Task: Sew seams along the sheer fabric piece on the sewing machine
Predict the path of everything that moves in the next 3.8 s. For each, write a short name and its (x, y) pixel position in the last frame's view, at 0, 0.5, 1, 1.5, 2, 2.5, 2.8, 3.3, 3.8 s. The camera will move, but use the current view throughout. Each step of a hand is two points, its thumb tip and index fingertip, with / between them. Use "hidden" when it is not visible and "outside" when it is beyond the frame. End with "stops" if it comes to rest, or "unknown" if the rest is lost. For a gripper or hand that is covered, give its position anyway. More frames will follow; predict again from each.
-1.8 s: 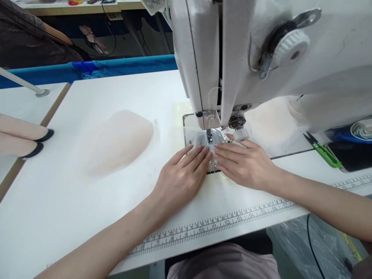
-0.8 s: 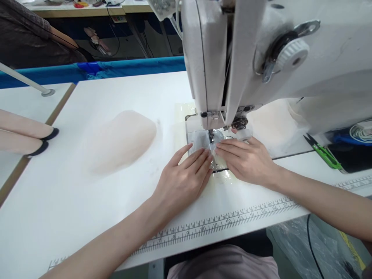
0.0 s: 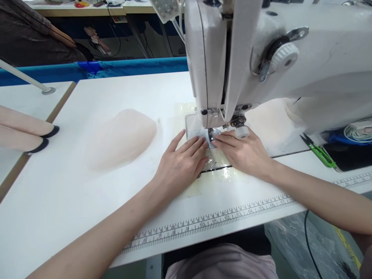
sheer pale pink fabric piece: (207, 139) (203, 141) (139, 186) (113, 146) (126, 138) (122, 139) stops
sheer pale pink fabric piece: hidden hidden hidden hidden hidden hidden (263, 128) (268, 124) (310, 223)
left hand: (208, 156)/(211, 144) (191, 141)/(196, 140) (135, 162)/(147, 164) (82, 115)/(93, 122) (105, 121)/(110, 119) unknown
right hand: (226, 145)/(214, 143) (230, 147)/(213, 144) (146, 163)/(157, 168) (121, 115)/(128, 125) (149, 115)/(150, 119) (231, 161)/(220, 161) (297, 130)/(274, 125) (293, 116)/(279, 115) (294, 208)/(294, 207)

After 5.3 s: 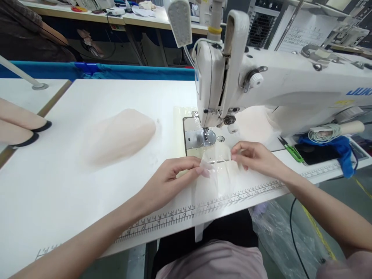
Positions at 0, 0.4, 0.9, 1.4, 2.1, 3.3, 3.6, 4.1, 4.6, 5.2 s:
sheer pale pink fabric piece: (214, 182) (203, 184) (202, 178) (201, 173) (202, 175) (206, 184) (206, 190) (206, 171) (205, 164) (206, 159)
left hand: (208, 168)/(212, 177) (196, 164)/(200, 177) (202, 154)/(196, 153) (203, 153)/(200, 158) (202, 153)/(201, 158) (207, 160)/(208, 162) (207, 163)/(208, 169) (202, 156)/(206, 151) (207, 157)/(210, 148) (207, 155)/(209, 146)
right hand: (230, 157)/(231, 158) (213, 160)/(213, 161) (208, 154)/(210, 155) (211, 155)/(209, 153) (210, 156)/(208, 151) (216, 166)/(215, 177) (214, 164)/(211, 168) (211, 145)/(210, 148) (214, 146)/(211, 144) (214, 143)/(211, 139)

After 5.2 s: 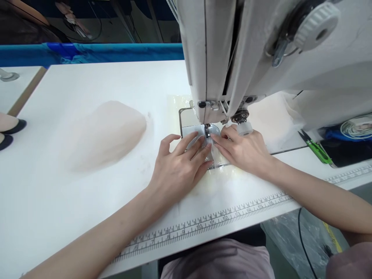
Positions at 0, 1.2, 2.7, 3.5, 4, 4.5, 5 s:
sheer pale pink fabric piece: (209, 161) (212, 159) (207, 149) (208, 145) (207, 144) (205, 138) (206, 140)
left hand: (210, 158)/(212, 147) (196, 167)/(203, 174) (205, 168)/(215, 156) (202, 162)/(211, 151) (204, 165)/(211, 153) (204, 152)/(210, 143) (205, 156)/(211, 147)
right hand: (218, 143)/(214, 135) (227, 156)/(227, 161) (225, 151)/(218, 155) (221, 147)/(217, 151) (221, 146)/(218, 151) (219, 139)/(214, 142) (221, 141)/(217, 147)

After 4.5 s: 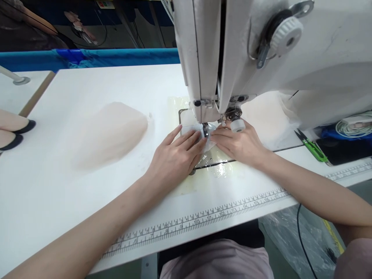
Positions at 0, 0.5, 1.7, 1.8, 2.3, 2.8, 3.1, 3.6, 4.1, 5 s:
sheer pale pink fabric piece: (203, 137) (204, 138) (203, 132) (204, 134) (205, 152) (207, 152) (208, 152) (207, 151) (207, 147) (205, 144)
left hand: (203, 151)/(209, 142) (203, 154)/(209, 146) (204, 150)/(204, 136) (207, 154)/(201, 136) (200, 150)/(207, 143) (207, 157)/(209, 142) (210, 159)/(210, 141) (209, 157)/(209, 140) (202, 161)/(206, 159) (202, 165)/(212, 153)
right hand: (217, 138)/(212, 141) (219, 140)/(215, 146) (219, 137)/(211, 140) (221, 137)/(212, 140) (219, 148)/(210, 150) (218, 142)/(216, 141) (216, 142)/(216, 140) (218, 142)/(215, 139) (213, 176)/(213, 150) (221, 151)/(217, 160)

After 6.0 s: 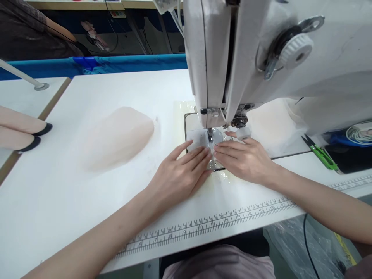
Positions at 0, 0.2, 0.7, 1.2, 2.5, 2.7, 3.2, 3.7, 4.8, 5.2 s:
sheer pale pink fabric piece: (209, 145) (209, 144) (209, 142) (209, 139) (197, 172) (195, 174) (201, 169) (198, 170) (200, 172) (199, 172)
left hand: (209, 166)/(215, 154) (209, 167)/(214, 154) (210, 162)/(211, 148) (210, 154)/(209, 138) (203, 146)/(198, 153) (198, 141)/(195, 152) (214, 166)/(211, 163) (202, 160)/(206, 160) (207, 158)/(210, 159) (205, 158)/(208, 158)
right hand: (221, 153)/(216, 155) (222, 153)/(216, 155) (218, 152)/(216, 149) (217, 149)/(214, 143) (212, 174)/(211, 170) (218, 169)/(215, 173) (216, 172)/(211, 161) (218, 163)/(215, 156) (217, 159)/(213, 156) (215, 161)/(211, 160)

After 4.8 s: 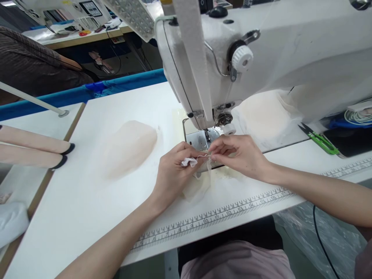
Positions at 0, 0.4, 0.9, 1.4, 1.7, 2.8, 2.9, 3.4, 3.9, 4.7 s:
sheer pale pink fabric piece: (199, 170) (198, 171) (198, 172) (198, 174) (199, 171) (205, 185) (204, 187) (203, 191) (204, 191) (204, 188)
left hand: (204, 157)/(207, 158) (202, 158)/(205, 157) (205, 159)/(203, 160) (205, 160)/(206, 165) (205, 160)/(201, 160) (204, 162)/(194, 171) (204, 166)/(199, 171) (206, 166)/(204, 171) (207, 167)/(210, 168) (204, 163)/(208, 167)
right hand: (213, 157)/(209, 155) (211, 158)/(207, 158) (213, 160)/(206, 158) (208, 161)/(209, 163) (209, 155)/(212, 158) (212, 164)/(213, 169) (214, 167)/(213, 175) (214, 169)/(215, 174) (215, 169)/(216, 174) (207, 164)/(211, 163)

